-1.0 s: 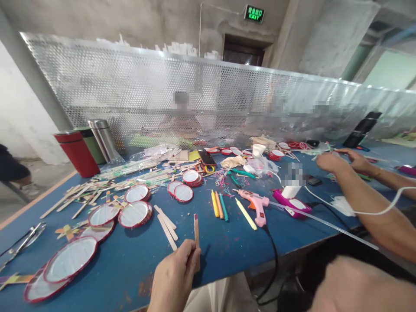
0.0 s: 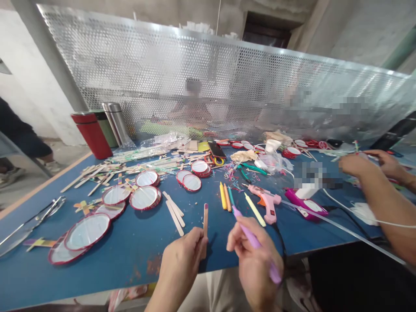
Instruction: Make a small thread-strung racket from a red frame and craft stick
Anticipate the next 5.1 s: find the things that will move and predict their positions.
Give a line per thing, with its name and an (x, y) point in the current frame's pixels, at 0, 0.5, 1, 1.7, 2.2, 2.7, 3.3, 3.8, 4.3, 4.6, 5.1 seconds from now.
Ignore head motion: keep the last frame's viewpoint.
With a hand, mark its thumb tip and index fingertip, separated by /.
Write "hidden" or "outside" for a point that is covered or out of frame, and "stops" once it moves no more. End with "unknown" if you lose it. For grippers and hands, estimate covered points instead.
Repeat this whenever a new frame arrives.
purple crayon: (254, 242) (224, 242) (223, 241) (226, 241) (225, 241) (226, 241) (227, 240) (229, 241) (228, 236) stops
right hand: (255, 238)/(233, 224) (217, 235)/(214, 228) (216, 234)/(213, 227) (218, 233)/(216, 227) (217, 233)/(215, 228) (218, 232)/(217, 226) stops

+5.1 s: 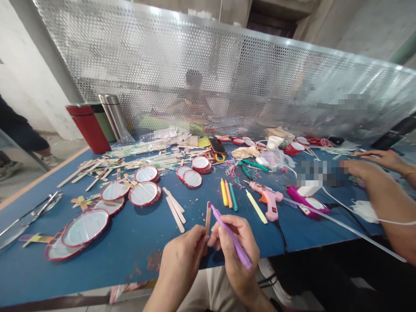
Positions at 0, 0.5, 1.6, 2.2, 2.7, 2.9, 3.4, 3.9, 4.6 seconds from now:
purple crayon: (230, 235) (231, 238) (237, 229) stops
right hand: (223, 228)/(221, 223) (223, 230)/(222, 225) (229, 222)/(225, 215) (229, 221)/(224, 221) (225, 220)/(224, 221) (226, 219)/(225, 220) stops

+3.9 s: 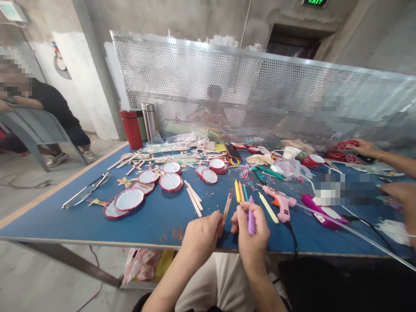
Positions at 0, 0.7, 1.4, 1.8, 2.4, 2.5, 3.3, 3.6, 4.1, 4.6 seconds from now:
purple crayon: (251, 216) (252, 216) (251, 216) (250, 216) (250, 216) (249, 217) (244, 213) (242, 215) (261, 219) (243, 219)
right hand: (239, 207)/(239, 207) (241, 208)/(241, 208) (240, 208)/(239, 209) (239, 208)/(238, 209) (239, 208)/(238, 209) (239, 208)/(237, 209) (230, 211)/(231, 206) (229, 212)/(230, 210) (259, 209)/(248, 198) (237, 212)/(237, 210)

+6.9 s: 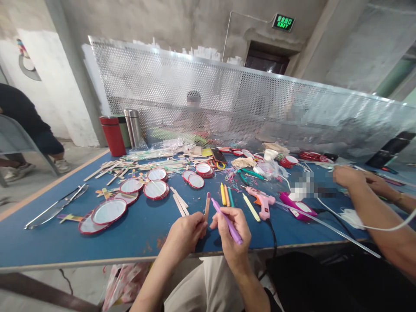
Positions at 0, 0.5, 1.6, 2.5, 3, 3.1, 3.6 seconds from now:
purple crayon: (226, 220) (224, 219) (226, 220) (226, 220) (227, 220) (228, 220) (238, 208)
right hand: (220, 215)/(220, 212) (217, 215)/(218, 210) (219, 215)/(219, 211) (219, 216)/(219, 211) (221, 216)/(220, 210) (220, 215)/(220, 209) (244, 207)/(235, 199)

